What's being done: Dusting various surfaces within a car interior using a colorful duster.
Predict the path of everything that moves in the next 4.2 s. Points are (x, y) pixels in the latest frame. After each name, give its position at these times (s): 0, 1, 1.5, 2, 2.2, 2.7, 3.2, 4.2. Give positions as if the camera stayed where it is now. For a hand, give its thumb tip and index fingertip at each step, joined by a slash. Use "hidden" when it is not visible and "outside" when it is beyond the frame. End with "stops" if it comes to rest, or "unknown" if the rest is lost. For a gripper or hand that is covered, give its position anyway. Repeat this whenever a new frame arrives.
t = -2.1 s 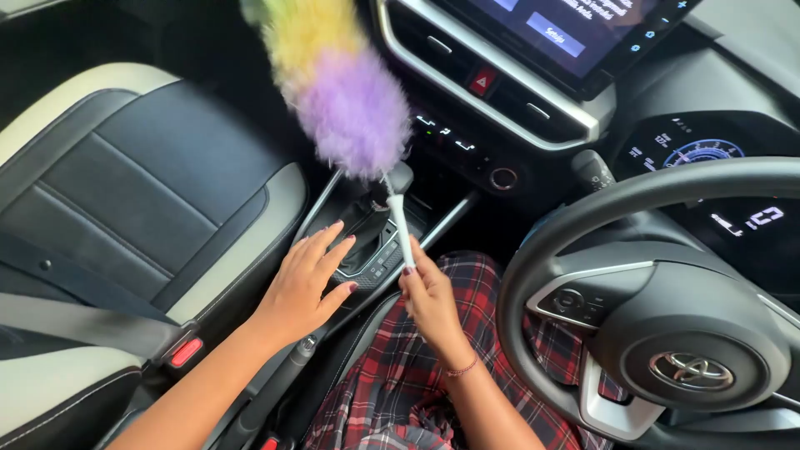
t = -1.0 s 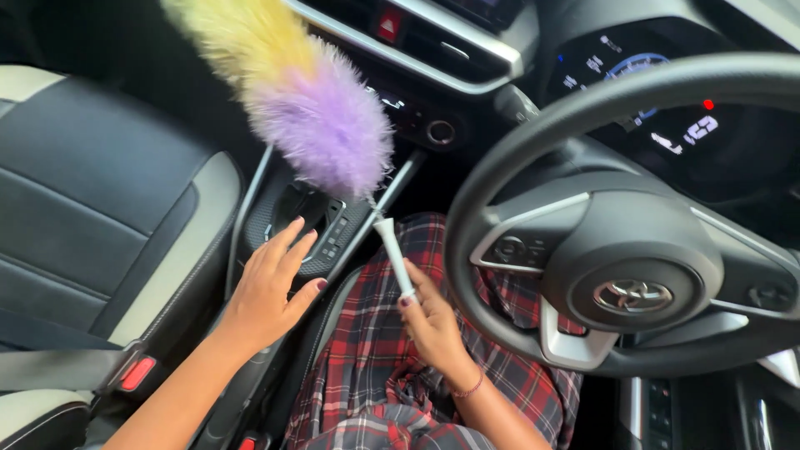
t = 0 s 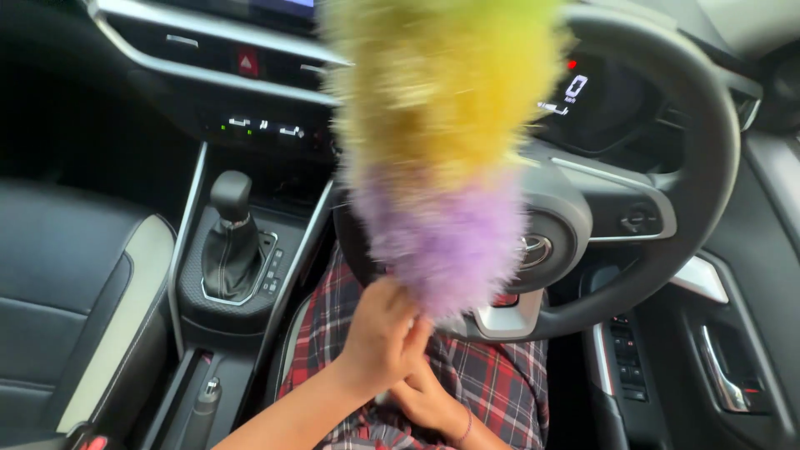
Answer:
multicolored fluffy duster with white handle: (440, 219) (440, 160) (401, 187) (341, 123) (192, 105) (203, 120) (139, 147) (106, 224)
left hand: (426, 318)/(428, 295) (421, 335)/(415, 286) (421, 323)/(415, 273) (371, 288)/(375, 260) (336, 283)/(336, 245) (337, 274)/(324, 233) (279, 261)/(287, 246) (124, 248)/(57, 266)
right hand: (383, 375)/(376, 349) (448, 320)/(430, 316) unknown

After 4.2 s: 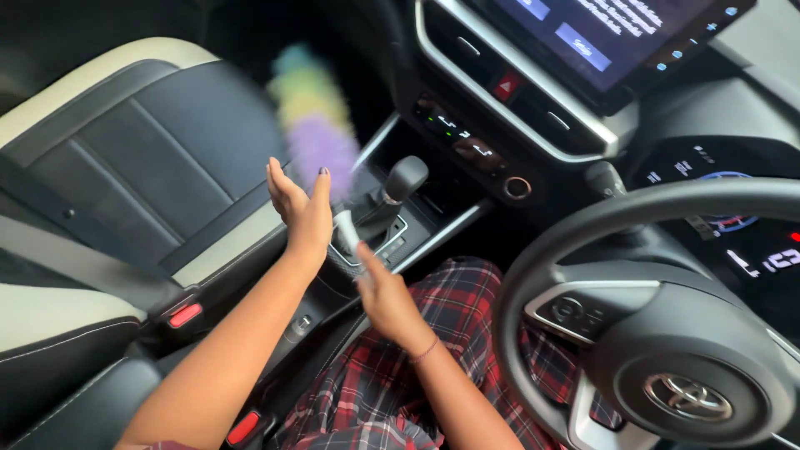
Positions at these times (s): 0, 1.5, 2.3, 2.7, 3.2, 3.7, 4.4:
multicolored fluffy duster with white handle: (321, 150) (392, 94) (330, 122) (285, 154) (213, 174) (217, 175) (268, 155)
left hand: (325, 176)/(271, 161) (355, 270)/(337, 223) (356, 269)/(337, 220) (320, 278)/(309, 241) (309, 235)/(275, 203) (305, 231)/(275, 196) (300, 223)/(281, 191)
right hand: (365, 278)/(368, 244) (424, 277)/(438, 242) (388, 284)/(394, 244) (353, 264)/(352, 234) (321, 270)/(317, 241) (326, 276)/(318, 246) (332, 279)/(329, 247)

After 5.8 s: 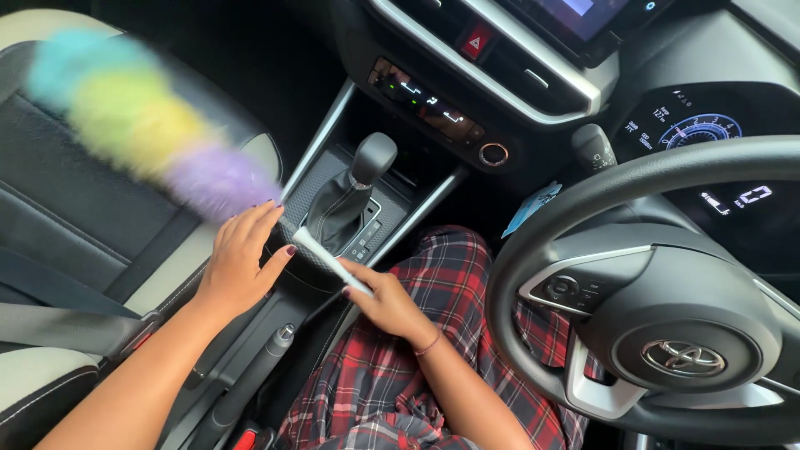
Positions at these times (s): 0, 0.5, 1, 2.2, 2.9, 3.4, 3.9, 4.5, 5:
multicolored fluffy duster with white handle: (216, 179) (233, 169) (248, 166) (194, 204) (206, 193) (271, 210) (313, 220) (761, 323) (762, 308)
left hand: (288, 248)/(276, 207) (290, 248)/(282, 208) (291, 248)/(284, 209) (292, 249)/(289, 214) (293, 251)/(290, 218) (287, 264)/(287, 240) (342, 300)/(341, 267) (531, 365)/(552, 316) (523, 366)/(532, 311)
right hand: (343, 295)/(334, 262) (341, 298)/(335, 262) (345, 301)/(339, 264) (326, 320)/(313, 283) (343, 305)/(333, 270) (376, 333)/(370, 311) (391, 349)/(387, 308) (577, 384)/(600, 375) (593, 369)/(632, 352)

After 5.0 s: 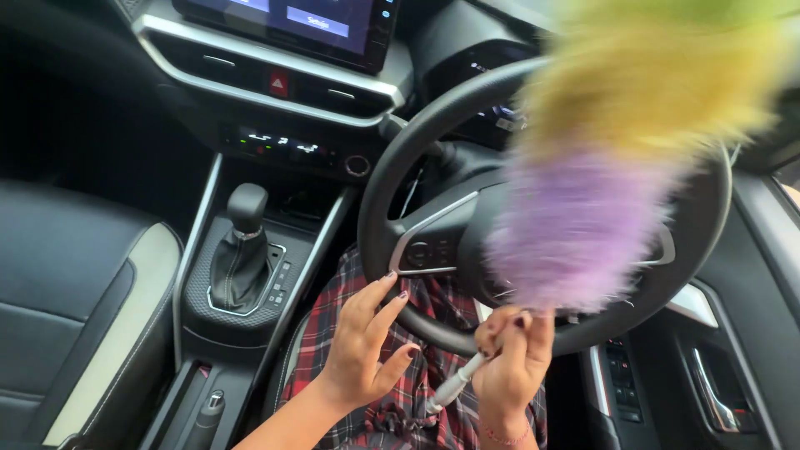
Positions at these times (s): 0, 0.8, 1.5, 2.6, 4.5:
multicolored fluffy duster with white handle: (590, 215) (510, 209) (536, 186) (474, 13) (753, 126)
left hand: (414, 346)/(402, 295) (455, 384)/(460, 339) (457, 411)/(465, 382) (635, 322)/(603, 305) outside
right hand: (498, 323)/(517, 294) (483, 331)/(500, 311) (512, 320)/(524, 279) unknown

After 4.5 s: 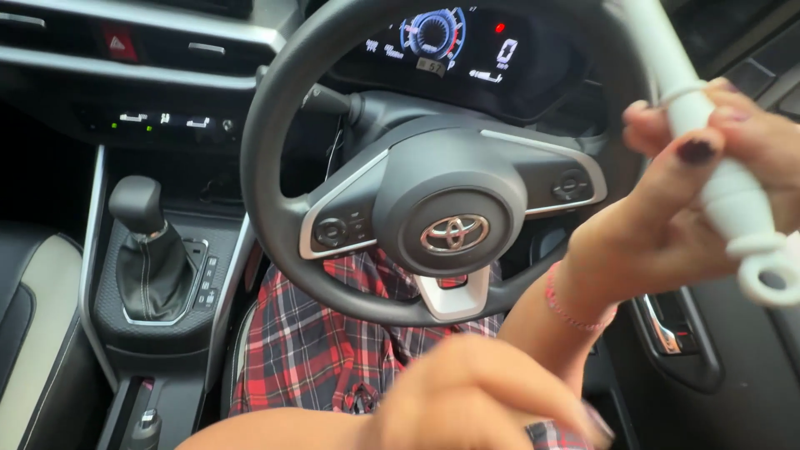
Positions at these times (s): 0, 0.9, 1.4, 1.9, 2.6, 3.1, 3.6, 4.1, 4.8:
multicolored fluffy duster with white handle: (652, 31) outside (681, 30) (639, 98) (614, 133) (605, 111) (579, 91) (702, 195) (460, 217)
left hand: outside (492, 323)/(480, 321) (524, 330)/(525, 312) (556, 325)/(560, 280) (517, 353)/(524, 295) (479, 348)/(481, 299) (471, 343)/(475, 308) (470, 352)/(476, 307) (390, 335)/(382, 315)
right hand: (710, 142)/(728, 125) (788, 207)/(791, 209) (733, 223)/(740, 222) (553, 328)/(568, 325) (551, 271)/(570, 245) (538, 211)/(538, 201) (538, 194)/(536, 185) (596, 254)/(599, 256) (485, 299)/(475, 287)

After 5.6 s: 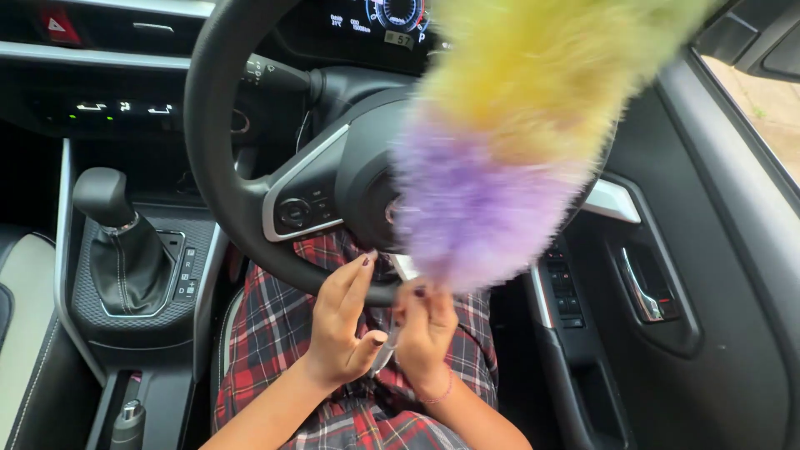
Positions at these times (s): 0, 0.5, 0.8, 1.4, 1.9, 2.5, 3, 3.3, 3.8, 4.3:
multicolored fluffy duster with white handle: (481, 194) (553, 80) (405, 78) (456, 124) (431, 179) (443, 171) (472, 172) (411, 202) (421, 200) (421, 188)
left hand: (385, 334)/(369, 261) (376, 283)/(359, 245) (361, 232)/(341, 191) (356, 218)/(328, 169) (350, 220)/(323, 171) (353, 221)/(324, 173) (353, 216)/(325, 169) (348, 214)/(322, 170) (352, 221)/(320, 171) (359, 229)/(323, 174)
right hand: (418, 295)/(422, 286) (472, 222)/(482, 204) (418, 232)/(431, 184) (437, 253)/(438, 237) (423, 273)/(421, 266) (427, 270)/(425, 271) (437, 272)/(439, 275) (394, 287)/(395, 290) (398, 292)/(395, 288) (387, 285)/(394, 274)

